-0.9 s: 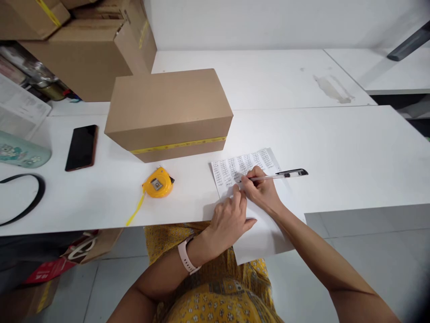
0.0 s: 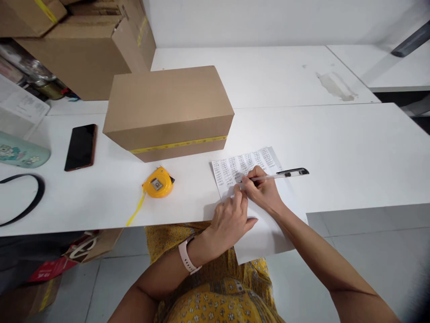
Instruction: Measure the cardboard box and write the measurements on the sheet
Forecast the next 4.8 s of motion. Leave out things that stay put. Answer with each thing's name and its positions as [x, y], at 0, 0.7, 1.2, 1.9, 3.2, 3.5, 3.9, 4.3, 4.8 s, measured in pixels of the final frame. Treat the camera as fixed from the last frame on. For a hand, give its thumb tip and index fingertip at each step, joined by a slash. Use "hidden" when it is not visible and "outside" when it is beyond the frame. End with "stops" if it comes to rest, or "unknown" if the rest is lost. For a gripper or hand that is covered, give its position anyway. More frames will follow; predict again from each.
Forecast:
black and clear pen: [274, 176] [276, 174] [277, 175] [276, 173] [280, 170] [280, 171] [280, 171] [315, 171] [303, 170]
left hand: [253, 217]/[244, 192] [254, 217]/[244, 190] [254, 217]/[244, 190] [254, 218]/[244, 190] [253, 218]/[243, 190] [253, 218]/[244, 190] [252, 217]/[244, 190] [212, 203]/[212, 195] [171, 192]/[159, 177]
right hand: [242, 177]/[250, 183] [243, 177]/[251, 181] [244, 177]/[251, 181] [245, 176]/[252, 181] [247, 175]/[255, 179] [246, 175]/[254, 179] [245, 175]/[255, 180] [303, 159]/[302, 155] [307, 154]/[298, 147]

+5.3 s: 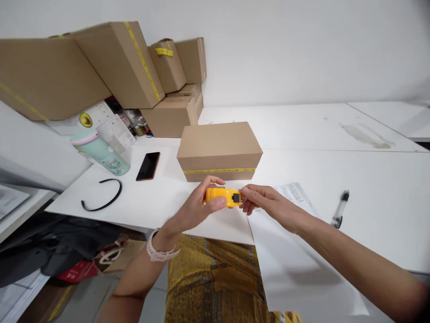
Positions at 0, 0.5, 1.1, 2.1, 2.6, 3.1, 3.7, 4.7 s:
yellow tape measure: [224, 197] [166, 140] [214, 128] [221, 131] [213, 131] [208, 136] [209, 135] [264, 193]
left hand: [226, 198]/[224, 185] [164, 129]/[169, 131] [216, 117]/[219, 120] [224, 122]/[225, 126] [218, 121]/[220, 125] [212, 126]/[216, 132] [212, 125]/[216, 130] [286, 191]/[277, 189]
right hand: [239, 189]/[241, 207] [261, 126]/[261, 132] [313, 120]/[321, 127] [307, 135]/[308, 138] [297, 134]/[303, 137] [293, 129]/[299, 134] [294, 130]/[300, 134] [266, 117]/[275, 124]

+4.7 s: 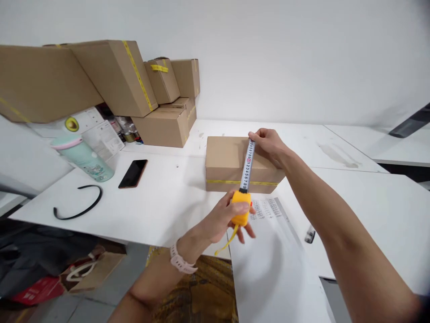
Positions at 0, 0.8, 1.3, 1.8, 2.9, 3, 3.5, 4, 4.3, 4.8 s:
black and clear pen: [311, 232] [311, 232] [311, 232] [311, 232] [311, 232] [311, 232] [311, 232] [311, 232] [314, 224] [338, 229]
yellow tape measure: [241, 206] [261, 185] [204, 182] [227, 185] [242, 214] [232, 224] [228, 289] [237, 285] [206, 235] [191, 208]
cardboard box with yellow tape stripe: [242, 164] [242, 164] [245, 164] [247, 155] [248, 156] [247, 159] [236, 160] stops
left hand: [252, 206]/[249, 204] [276, 180]/[263, 181] [211, 180]/[203, 173] [238, 188]/[228, 174] [254, 229]/[245, 207] [245, 240]/[237, 213] outside/[239, 278] outside/[238, 257] [212, 247]/[205, 218] [226, 230]/[227, 213]
right hand: [247, 134]/[255, 141] [247, 124]/[249, 132] [287, 158]/[285, 152] [273, 133]/[266, 133] [263, 141]/[266, 132] [261, 146]/[268, 137] [273, 172]/[262, 168] [257, 243]/[252, 245] [309, 213]/[318, 217] [336, 222]/[326, 214]

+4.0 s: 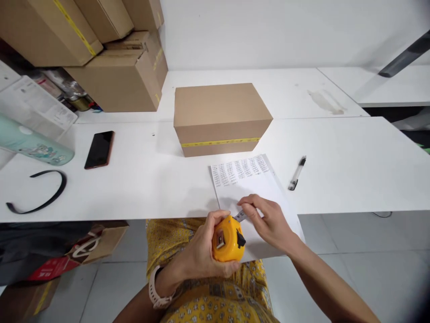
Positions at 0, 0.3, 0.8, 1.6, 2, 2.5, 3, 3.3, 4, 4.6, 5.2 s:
black and clear pen: [297, 173] [298, 174] [322, 174] [277, 176] [276, 173] [275, 175] [274, 174] [275, 175] [275, 174] [280, 169] [275, 170]
yellow tape measure: [228, 240] [194, 202] [176, 179] stops
left hand: [236, 268]/[229, 215] [202, 211]/[192, 187] [214, 194]/[214, 177] [250, 226]/[250, 192] [248, 211]/[251, 191] [256, 225]/[252, 193] [256, 224]/[252, 192] [256, 225]/[252, 193] [256, 225]/[251, 193] [259, 227]/[251, 193] [261, 225]/[251, 192]
right hand: [246, 201]/[241, 204] [294, 164]/[302, 166] [320, 168]/[312, 162] [246, 171]/[249, 175] [247, 174]/[255, 179] [246, 175]/[253, 181] [246, 176]/[254, 181] [247, 175]/[255, 180] [248, 175]/[255, 180] [249, 172]/[256, 177] [247, 175]/[254, 180]

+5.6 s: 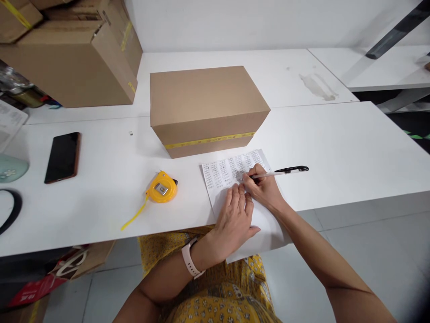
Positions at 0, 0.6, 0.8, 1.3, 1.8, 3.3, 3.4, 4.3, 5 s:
black and clear pen: [275, 173] [275, 172] [275, 172] [276, 172] [276, 172] [307, 195] stops
yellow tape measure: [162, 188] [162, 188] [162, 188] [162, 188] [162, 188] [213, 238] [206, 229] [127, 96] [130, 96]
left hand: [258, 226]/[247, 193] [258, 226]/[247, 193] [258, 226]/[247, 193] [258, 226]/[247, 194] [258, 226]/[247, 193] [223, 264]/[219, 223] [210, 253]/[209, 211] [113, 69]/[132, 82] [112, 70]/[132, 87]
right hand: [243, 175]/[250, 180] [243, 176]/[250, 181] [242, 175]/[250, 180] [244, 176]/[252, 180] [245, 175]/[252, 180] [244, 225]/[244, 242] [252, 216]/[259, 229] [247, 80]/[252, 91] [243, 83]/[244, 97]

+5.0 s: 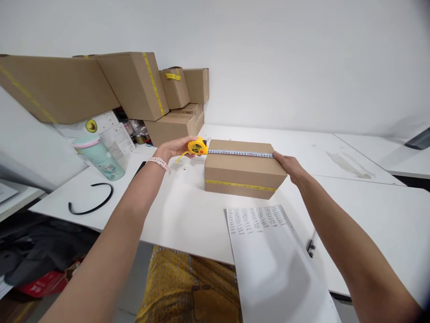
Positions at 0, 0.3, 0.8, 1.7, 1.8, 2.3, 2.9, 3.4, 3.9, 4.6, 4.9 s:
yellow tape measure: [197, 147] [202, 158] [251, 188] [199, 187] [197, 183] [202, 153] [228, 184] [230, 192] [216, 214] outside [226, 300]
cardboard box with yellow tape stripe: [244, 169] [244, 169] [244, 169] [244, 169] [243, 168] [245, 152] [242, 148] [241, 148] [239, 154] [237, 162] [237, 162]
left hand: [201, 139]/[204, 146] [207, 162]/[217, 160] [267, 181]/[260, 186] [209, 188]/[203, 178] [205, 182]/[202, 177] [215, 151]/[214, 147] [233, 180]/[238, 179] [238, 193]/[237, 184] [224, 223]/[228, 199] outside/[247, 274] outside/[232, 245]
right hand: [272, 153]/[272, 161] [281, 135]/[280, 146] unknown

